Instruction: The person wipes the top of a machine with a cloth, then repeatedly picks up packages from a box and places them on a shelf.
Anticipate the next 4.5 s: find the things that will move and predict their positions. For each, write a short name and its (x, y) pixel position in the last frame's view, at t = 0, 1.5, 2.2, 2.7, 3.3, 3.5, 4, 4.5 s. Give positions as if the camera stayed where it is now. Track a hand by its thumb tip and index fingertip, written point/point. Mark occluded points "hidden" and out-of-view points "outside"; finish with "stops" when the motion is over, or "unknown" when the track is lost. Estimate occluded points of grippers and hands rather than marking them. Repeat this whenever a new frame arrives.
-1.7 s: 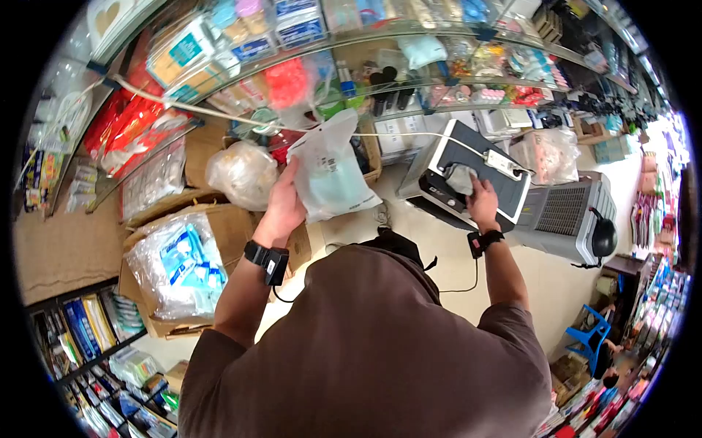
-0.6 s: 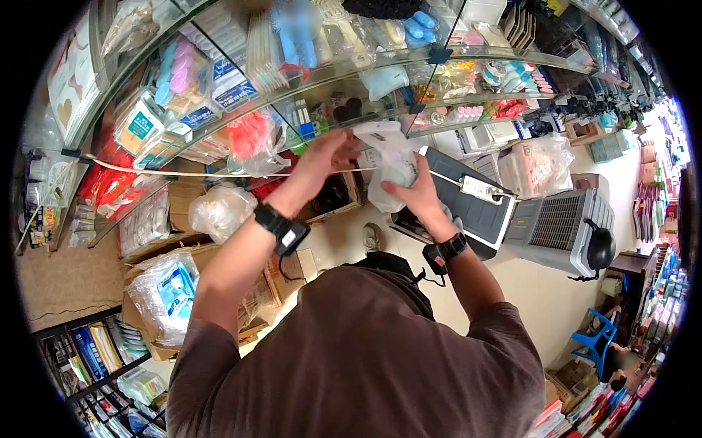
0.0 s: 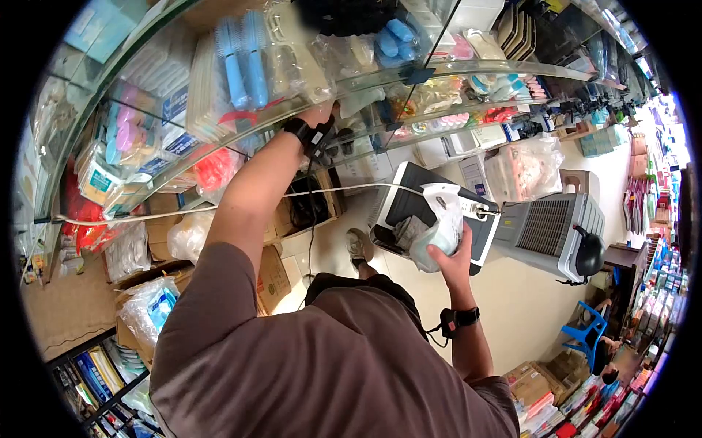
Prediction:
frosted pouch with mint-green contents: (439, 230) (355, 101) (358, 99) (347, 103) (335, 97) stops
frosted pouch with mint-green contents: hidden hidden hidden hidden hidden hidden (185, 334) (194, 320)
left hand: (341, 98)/(338, 95) (319, 105)/(318, 89) (315, 102)/(314, 89) (319, 111)/(320, 100) (278, 200)/(288, 200) (218, 269)/(225, 263) (184, 351)/(185, 348) (194, 336)/(197, 335)
right hand: (429, 248)/(455, 219) (345, 117)/(378, 88) (346, 126)/(354, 102) (351, 128)/(362, 99) (395, 206)/(394, 197) (373, 218)/(371, 212) (312, 255)/(313, 247) (309, 280)/(311, 273)

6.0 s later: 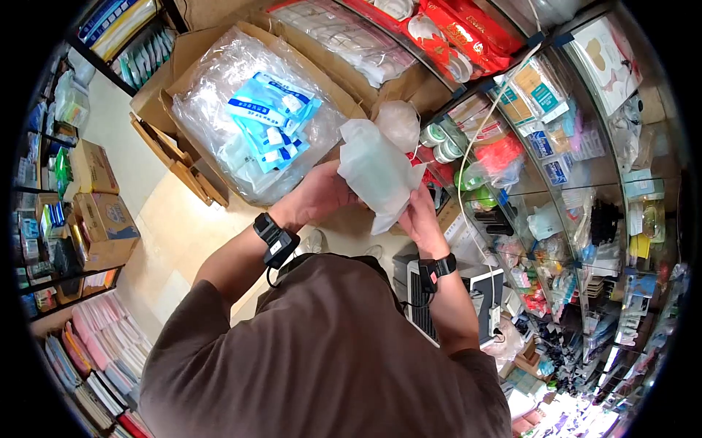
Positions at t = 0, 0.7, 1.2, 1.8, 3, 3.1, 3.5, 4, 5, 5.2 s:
frosted pouch with mint-green contents: (378, 173) (395, 195) (398, 191) (390, 190) (402, 200) (401, 201) (410, 204) (430, 223) (455, 255) (467, 266)
left hand: (351, 158)/(374, 158) (370, 164)/(376, 170) (362, 158)/(368, 172) (357, 164)/(358, 177) (360, 181)/(359, 191) (363, 190)/(358, 196) (364, 194)/(349, 201) (387, 219)/(392, 191) (470, 230)/(464, 237) (489, 244)/(483, 247)
right hand: (416, 188)/(401, 169) (413, 197)/(412, 184) (415, 197)/(421, 182) (417, 198)/(420, 186) (451, 208)/(442, 213) (452, 209)/(442, 214) (461, 214)/(450, 216) (462, 215)/(456, 218) (502, 267)/(495, 263) (505, 267)/(500, 264)

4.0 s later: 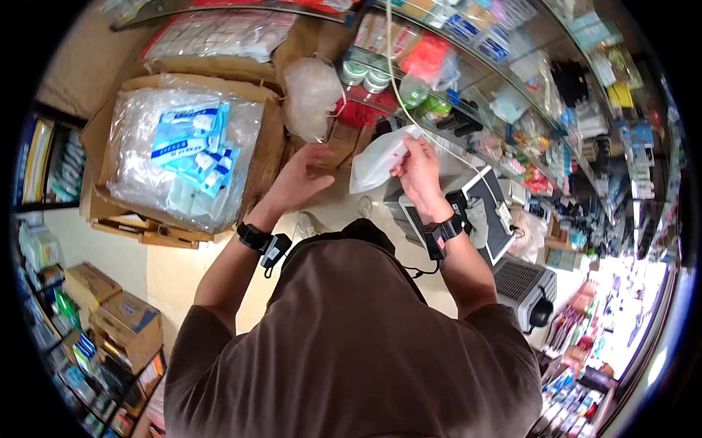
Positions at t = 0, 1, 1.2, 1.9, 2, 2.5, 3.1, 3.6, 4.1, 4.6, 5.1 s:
frosted pouch with mint-green contents: (382, 160) (433, 179) (453, 184) (467, 174) (465, 173) (472, 167) (449, 157) (473, 186) (466, 186) (468, 183) (460, 176)
gray cloth: (477, 221) (477, 221) (477, 221) (477, 221) (477, 221) (477, 221) (475, 211) (495, 173) (496, 171) (490, 173) (509, 178)
left hand: (333, 180)/(326, 150) (426, 147)/(425, 157) (453, 152)/(450, 157) (459, 127)/(458, 134) (456, 126)/(454, 133) (471, 181)/(465, 168) (449, 169)/(441, 156) (478, 193)/(472, 171) (468, 196)/(462, 171) (471, 184)/(464, 162) (463, 159)/(460, 153)
right hand: (408, 137)/(403, 144) (480, 169)/(471, 168) (484, 168)/(477, 167) (486, 179)/(478, 183) (482, 180)/(477, 185) (487, 180)/(480, 183) (475, 230)/(486, 209) (497, 195)/(505, 168) (499, 179)/(509, 162) (492, 193)/(499, 172) (503, 193)/(510, 168)

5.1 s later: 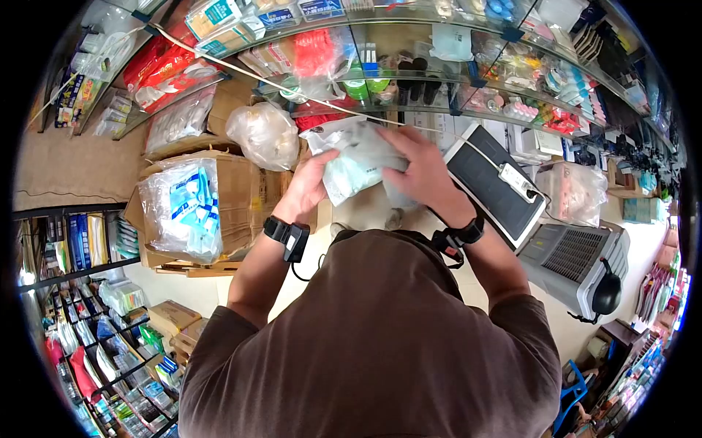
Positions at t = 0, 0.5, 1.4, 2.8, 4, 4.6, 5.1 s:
frosted pouch with mint-green contents: (349, 166) (340, 156) (341, 176) (384, 180) (319, 180) (310, 180) (340, 154)
gray cloth: (371, 149) (367, 172) (384, 140) (483, 194) stops
left hand: (337, 147)/(344, 140) (325, 144)/(325, 133) (337, 186)/(324, 151) (364, 186)/(376, 164) (294, 153)/(302, 149) (278, 146)/(287, 146) (309, 120)/(316, 121)
right hand: (389, 169)/(382, 132) (393, 192)/(371, 171) (402, 160)/(396, 130) (417, 152)/(406, 154) (347, 170)/(351, 153) (335, 194)/(335, 189) (363, 171)/(366, 153)

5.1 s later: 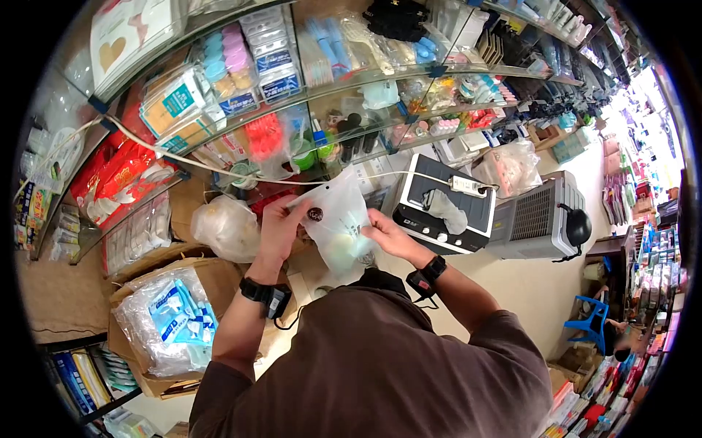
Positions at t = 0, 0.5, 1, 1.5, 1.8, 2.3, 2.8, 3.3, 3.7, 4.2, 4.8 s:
frosted pouch with mint-green contents: (339, 223) (385, 158) (411, 133) (392, 99) (386, 96) (390, 98) (391, 97) (394, 95) (393, 100) (383, 94) (383, 94)
left hand: (307, 201)/(312, 200) (381, 158)/(379, 158) (408, 132)/(408, 129) (383, 111)/(373, 97) (368, 129)/(350, 114) (379, 93)/(372, 104) (376, 92)/(376, 96) (393, 100)/(378, 100) (393, 97)/(373, 103) (367, 115)/(355, 112) (218, 322)/(218, 318)
right hand: (361, 232)/(354, 215) (370, 202)/(403, 155) (391, 154)/(413, 125) (384, 111)/(406, 94) (385, 111)/(410, 92) (406, 118)/(413, 96) (402, 126)/(402, 99) (403, 125)/(408, 96) (409, 130)/(412, 106) (409, 156)/(406, 138) (371, 186)/(366, 182)

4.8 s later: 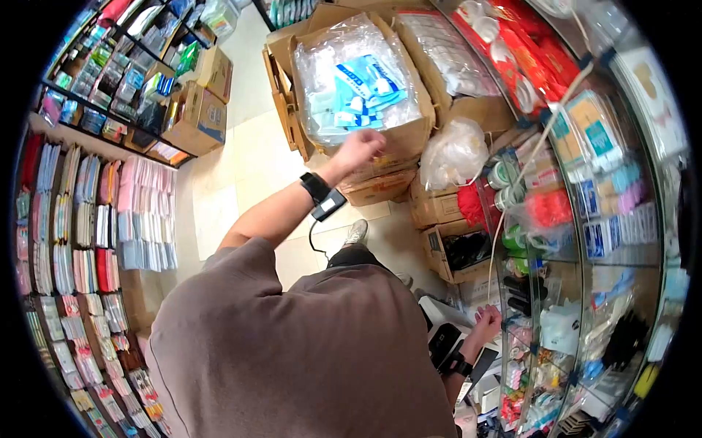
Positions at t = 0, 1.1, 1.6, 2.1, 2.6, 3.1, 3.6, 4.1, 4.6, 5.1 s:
frosted pouch with mint-green contents: (324, 112) (323, 96) (323, 99) (318, 96) (314, 78) (353, 91) (410, 155) (455, 199) (491, 212) (495, 265)
left hand: (380, 142)/(383, 143) (333, 114)/(324, 110) (330, 121)/(321, 109) (332, 122)/(331, 118) (307, 76)/(312, 75) (346, 88)/(353, 90) (403, 115)/(415, 127) (434, 204)/(445, 207) (461, 237)/(475, 219) (487, 234)/(491, 234)
right hand: (487, 311)/(491, 306) (442, 258)/(445, 257) (437, 253)/(437, 252) (434, 251)/(434, 250) (434, 245)/(434, 244) (397, 162)/(414, 149) (451, 180)/(441, 180) (488, 232)/(481, 227) (468, 248)/(480, 244) (485, 294)/(482, 271)

